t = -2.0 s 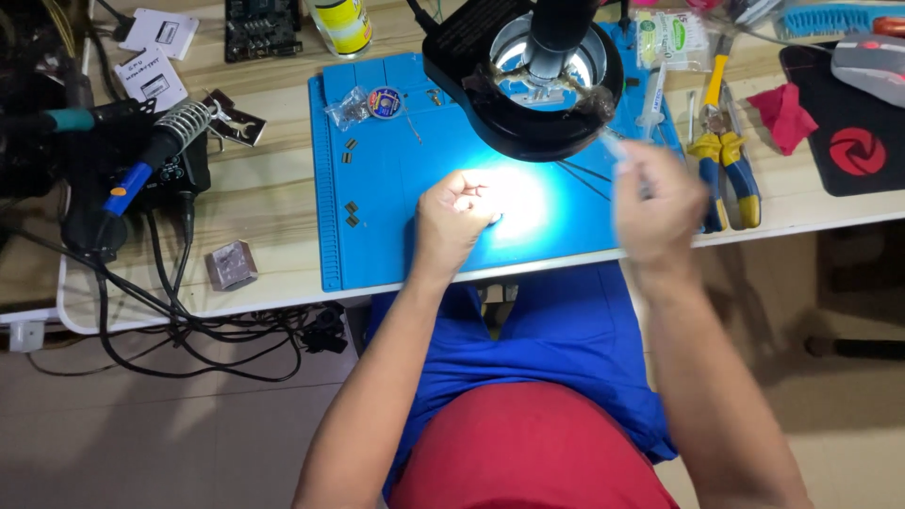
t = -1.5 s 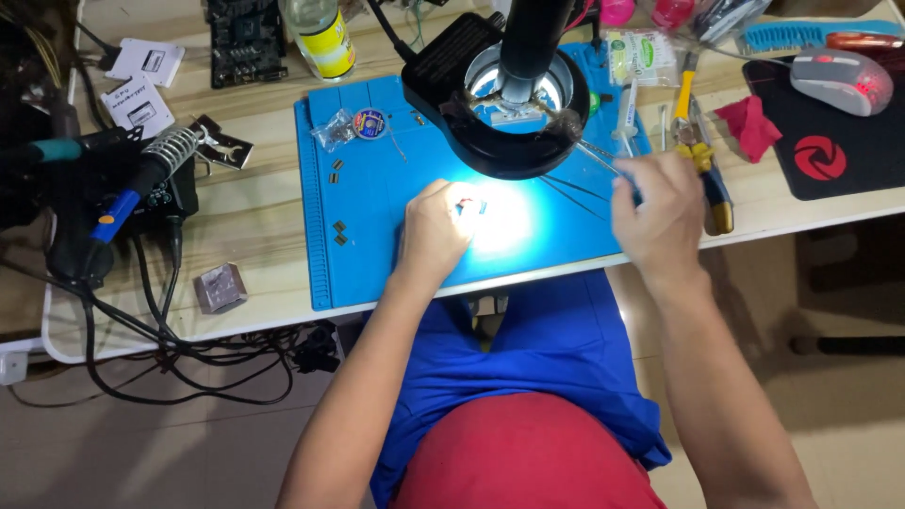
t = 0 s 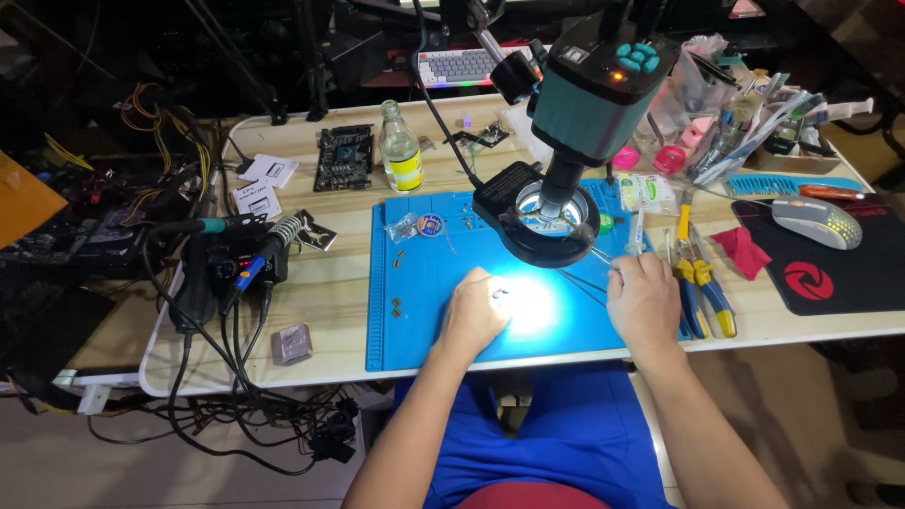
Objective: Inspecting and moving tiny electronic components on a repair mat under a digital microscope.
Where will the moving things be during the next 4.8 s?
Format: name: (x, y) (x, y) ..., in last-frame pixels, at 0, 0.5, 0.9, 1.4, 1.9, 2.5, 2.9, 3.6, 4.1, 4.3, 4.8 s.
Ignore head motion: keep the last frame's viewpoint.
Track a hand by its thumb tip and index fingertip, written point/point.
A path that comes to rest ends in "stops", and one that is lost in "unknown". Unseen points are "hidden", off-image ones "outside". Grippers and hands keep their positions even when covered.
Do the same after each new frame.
right hand: (613, 272)/(618, 266) (614, 271)/(618, 265) (615, 273)/(617, 265) (615, 272)/(617, 265) (617, 272)/(618, 264) (607, 260)/(606, 256) (530, 304)/(535, 297) (525, 311)/(529, 307) stops

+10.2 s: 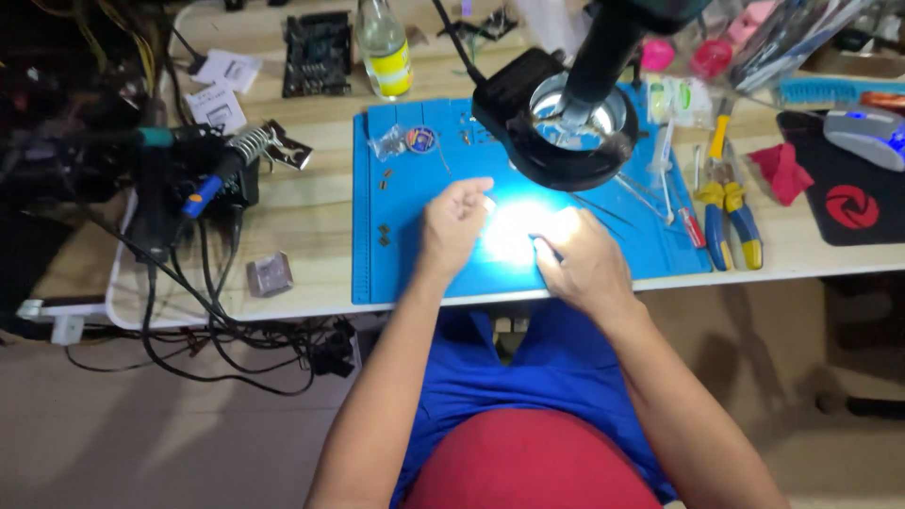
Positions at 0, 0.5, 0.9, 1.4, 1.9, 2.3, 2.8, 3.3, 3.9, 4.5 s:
tiny electronic chip: (491, 202) (489, 201) (497, 208) (507, 219) (519, 220) (520, 223) (513, 218) stops
left hand: (479, 205)/(490, 185) (484, 190)/(485, 195) (482, 209)/(492, 195) (497, 229)/(509, 195) (496, 219)/(494, 230) (510, 220)/(513, 218) (506, 223)/(515, 221) (507, 225)/(503, 229) (481, 203)/(493, 207) (501, 213)/(499, 224)
right hand: (535, 243)/(540, 236) (505, 329)/(476, 288) (524, 232)/(526, 239) (512, 203)/(521, 213) (525, 212)/(539, 229) (522, 219)/(535, 236) (514, 212)/(529, 217) (517, 217)/(524, 237) (527, 214)/(526, 233) (556, 177)/(539, 212)

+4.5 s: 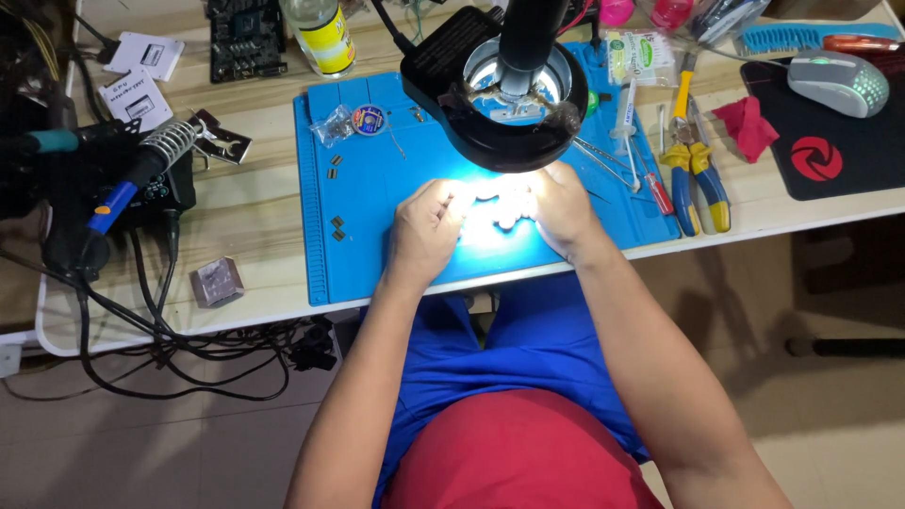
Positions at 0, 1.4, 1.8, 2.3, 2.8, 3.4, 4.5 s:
red cloth: (747, 126) (747, 126) (745, 122) (720, 127) (486, 203) (487, 189) (479, 218)
left hand: (461, 195)/(460, 207) (453, 202)/(458, 195) (458, 200)/(460, 192) (454, 216)/(467, 196) (463, 205)/(465, 179) (462, 206)/(460, 186) (454, 207)/(463, 195)
right hand: (514, 153)/(500, 191) (687, 111)/(687, 119) (763, 131)/(762, 133) (724, 152)/(758, 116) (481, 207)/(485, 182) (517, 172)/(511, 176) (469, 204)/(480, 192)

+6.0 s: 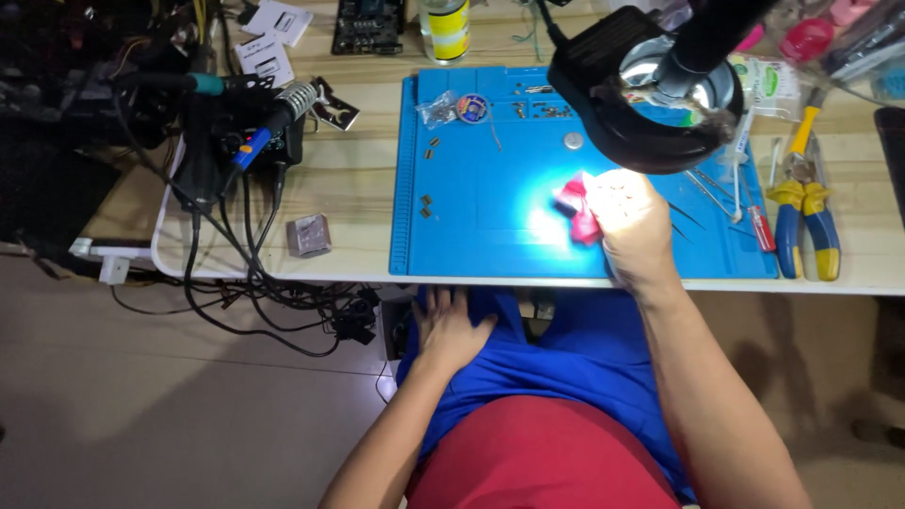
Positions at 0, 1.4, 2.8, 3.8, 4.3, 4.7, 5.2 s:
red cloth: (580, 208) (574, 219) (573, 216) (571, 213) (571, 225) (571, 212) (611, 211)
left hand: (495, 321)/(463, 283) (551, 236)/(544, 252) (548, 196)/(549, 202) (559, 196)/(564, 186) (564, 203)/(572, 193) (556, 202)/(564, 190) (552, 196)/(553, 177)
right hand: (588, 181)/(592, 190) (567, 189)/(577, 223) (572, 187)/(583, 205) (583, 190)/(577, 193) (583, 190)/(580, 165) (594, 186)/(586, 161) (647, 192)/(632, 173)

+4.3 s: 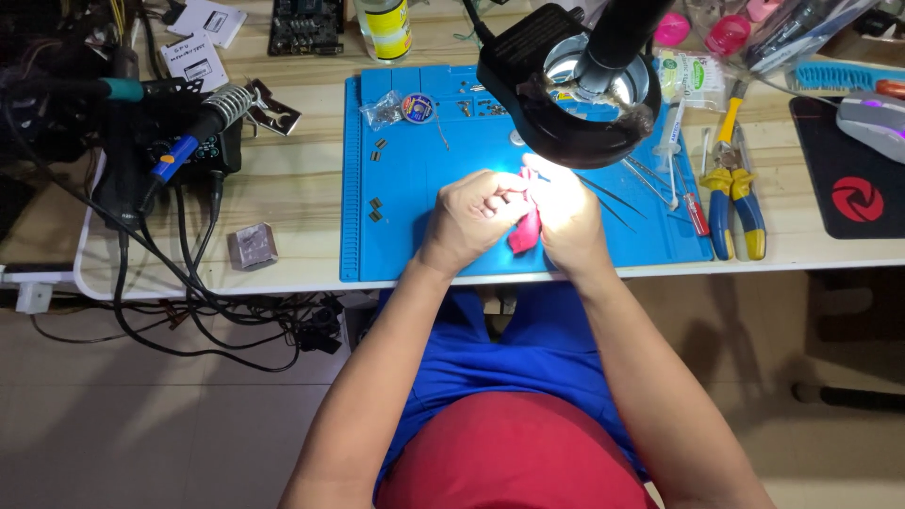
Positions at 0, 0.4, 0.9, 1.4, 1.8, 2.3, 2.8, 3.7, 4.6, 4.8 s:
red cloth: (526, 219) (526, 207) (563, 204) (794, 154) (774, 169) stops
left hand: (517, 198)/(523, 188) (510, 197)/(516, 185) (506, 192)/(506, 173) (498, 197)/(511, 173) (504, 194)/(511, 173) (502, 191)/(512, 183) (503, 204)/(503, 198) (485, 203)/(501, 201) stops
right hand: (535, 185)/(531, 160) (545, 180)/(536, 155) (595, 184)/(580, 166) (833, 139)/(834, 122) (577, 184)/(567, 172) (521, 186)/(518, 181) (516, 200)/(518, 192) stops

